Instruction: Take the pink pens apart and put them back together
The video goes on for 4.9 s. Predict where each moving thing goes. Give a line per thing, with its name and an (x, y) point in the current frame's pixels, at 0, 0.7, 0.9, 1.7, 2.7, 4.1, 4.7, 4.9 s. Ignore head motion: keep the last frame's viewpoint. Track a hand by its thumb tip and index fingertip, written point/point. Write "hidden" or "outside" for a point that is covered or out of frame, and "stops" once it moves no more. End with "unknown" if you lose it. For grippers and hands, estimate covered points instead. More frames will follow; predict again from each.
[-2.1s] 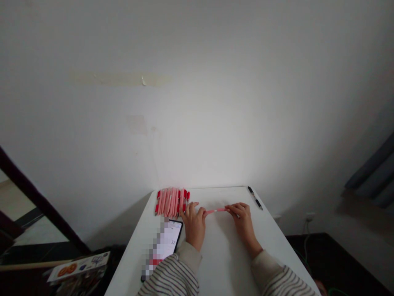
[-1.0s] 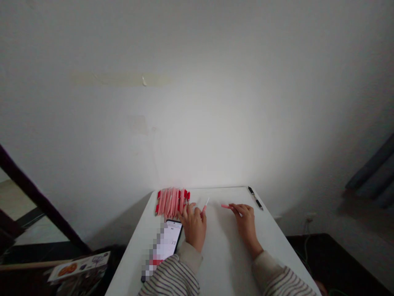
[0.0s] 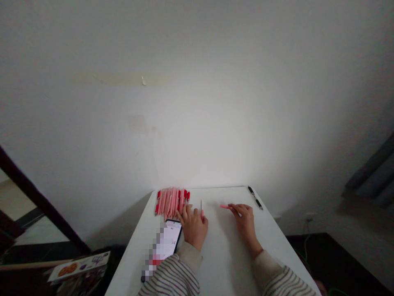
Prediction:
pink pen upper barrel with red clip: (227, 207) (223, 210) (221, 212) (219, 216) (219, 216) (223, 212) stops
left hand: (202, 216)/(199, 214) (211, 218)/(211, 212) (211, 219)/(212, 215) (212, 219)/(213, 217) (212, 220)/(212, 218) (209, 214)/(208, 219) (209, 215)/(209, 217) (211, 218)/(211, 214)
right hand: (231, 207)/(229, 205) (227, 209)/(224, 207) (224, 212)/(222, 210) (221, 215)/(219, 213) (223, 216)/(220, 213) (226, 211)/(224, 210) stops

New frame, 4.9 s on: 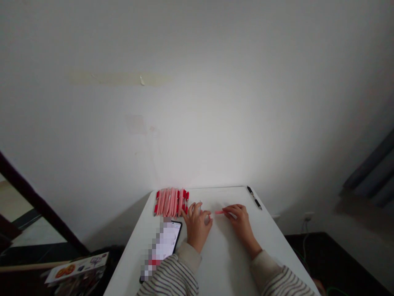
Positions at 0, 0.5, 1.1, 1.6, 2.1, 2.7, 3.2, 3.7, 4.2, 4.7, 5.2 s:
pink pen upper barrel with red clip: (222, 211) (220, 215) (220, 215) (220, 216) (221, 214) (221, 215) (224, 211) (223, 210) (223, 211) (224, 213) (225, 219)
left hand: (211, 218)/(211, 214) (213, 218)/(214, 216) (214, 219)/(215, 217) (213, 219)/(215, 217) (214, 219)/(215, 218) (214, 219)/(215, 217) (213, 219)/(213, 219) (214, 218)/(213, 218) (214, 217)/(213, 217) (211, 215)/(210, 214) (202, 213)/(201, 213)
right hand: (226, 211)/(223, 209) (224, 214)/(222, 212) (225, 215)/(221, 213) (225, 216)/(221, 211) (228, 213)/(227, 205) (226, 210)/(226, 208) (230, 209)/(229, 204) (230, 212)/(226, 207) (231, 213)/(226, 208) stops

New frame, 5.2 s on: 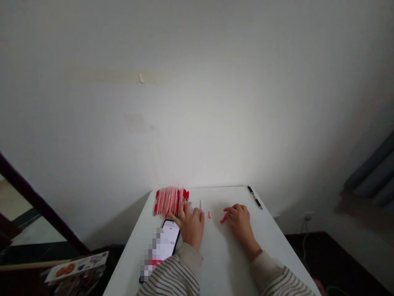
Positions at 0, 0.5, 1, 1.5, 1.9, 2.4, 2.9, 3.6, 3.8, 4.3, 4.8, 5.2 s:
pink pen upper barrel with red clip: (225, 218) (219, 214) stops
white pen refill: (201, 206) (201, 206) (201, 205) (202, 206) (212, 209) (215, 213) (218, 210) stops
left hand: (201, 212)/(200, 212) (201, 213)/(200, 214) (202, 215)/(199, 215) (200, 213)/(199, 215) (206, 214)/(205, 213) (210, 215)/(209, 213) (205, 213)/(205, 212) (201, 210)/(200, 211) (198, 211)/(196, 212) (196, 211)/(193, 211) (197, 211)/(193, 210) (204, 213)/(202, 207)
right hand: (228, 213)/(224, 210) (222, 216)/(218, 209) (222, 215)/(218, 208) (226, 215)/(221, 207) (227, 211)/(223, 202) (224, 212)/(220, 209) (229, 210)/(225, 209) stops

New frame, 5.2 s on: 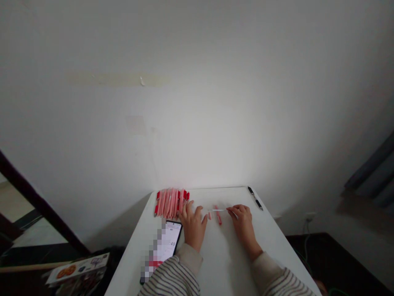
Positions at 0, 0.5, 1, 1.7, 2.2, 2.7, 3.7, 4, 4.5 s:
white pen refill: (221, 210) (218, 212) (220, 211) (222, 209) (221, 210) (219, 211) (216, 208) (207, 207) (205, 210)
left hand: (204, 214)/(203, 208) (206, 214)/(207, 214) (202, 213)/(203, 213) (201, 215)/(201, 214) (201, 215)/(201, 214) (208, 214)/(207, 210) (206, 214)/(207, 215) (203, 214)/(203, 215) (204, 220)/(204, 215)

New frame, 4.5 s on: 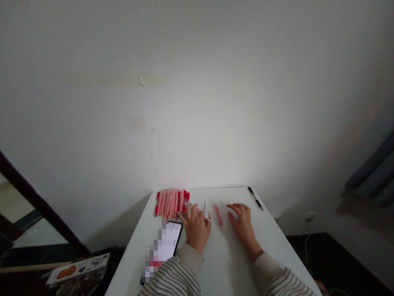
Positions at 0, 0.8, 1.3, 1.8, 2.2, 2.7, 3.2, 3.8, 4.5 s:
left hand: (204, 220)/(204, 215) (205, 220)/(204, 216) (206, 219)/(203, 211) (200, 231)/(197, 221) (201, 233)/(201, 232) (201, 234)/(201, 232) (201, 234)/(200, 231) (201, 234)/(200, 231) (204, 228)/(205, 224)
right hand: (230, 212)/(227, 206) (230, 212)/(227, 206) (230, 213)/(226, 206) (230, 213)/(226, 207) (230, 213)/(226, 208) (221, 216)/(217, 207) (220, 220)/(211, 212) (220, 214)/(215, 206) (223, 210)/(221, 210)

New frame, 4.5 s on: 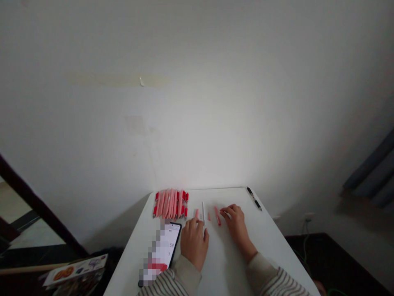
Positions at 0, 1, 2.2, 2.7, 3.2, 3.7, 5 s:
pink pen lower barrel: (197, 215) hidden (207, 221) (207, 220) (208, 221) stops
left hand: (203, 229)/(204, 225) (208, 218)/(209, 217) stops
right hand: (222, 211)/(220, 211) (223, 212)/(220, 210) (220, 216)/(216, 212) (219, 217)/(216, 213) stops

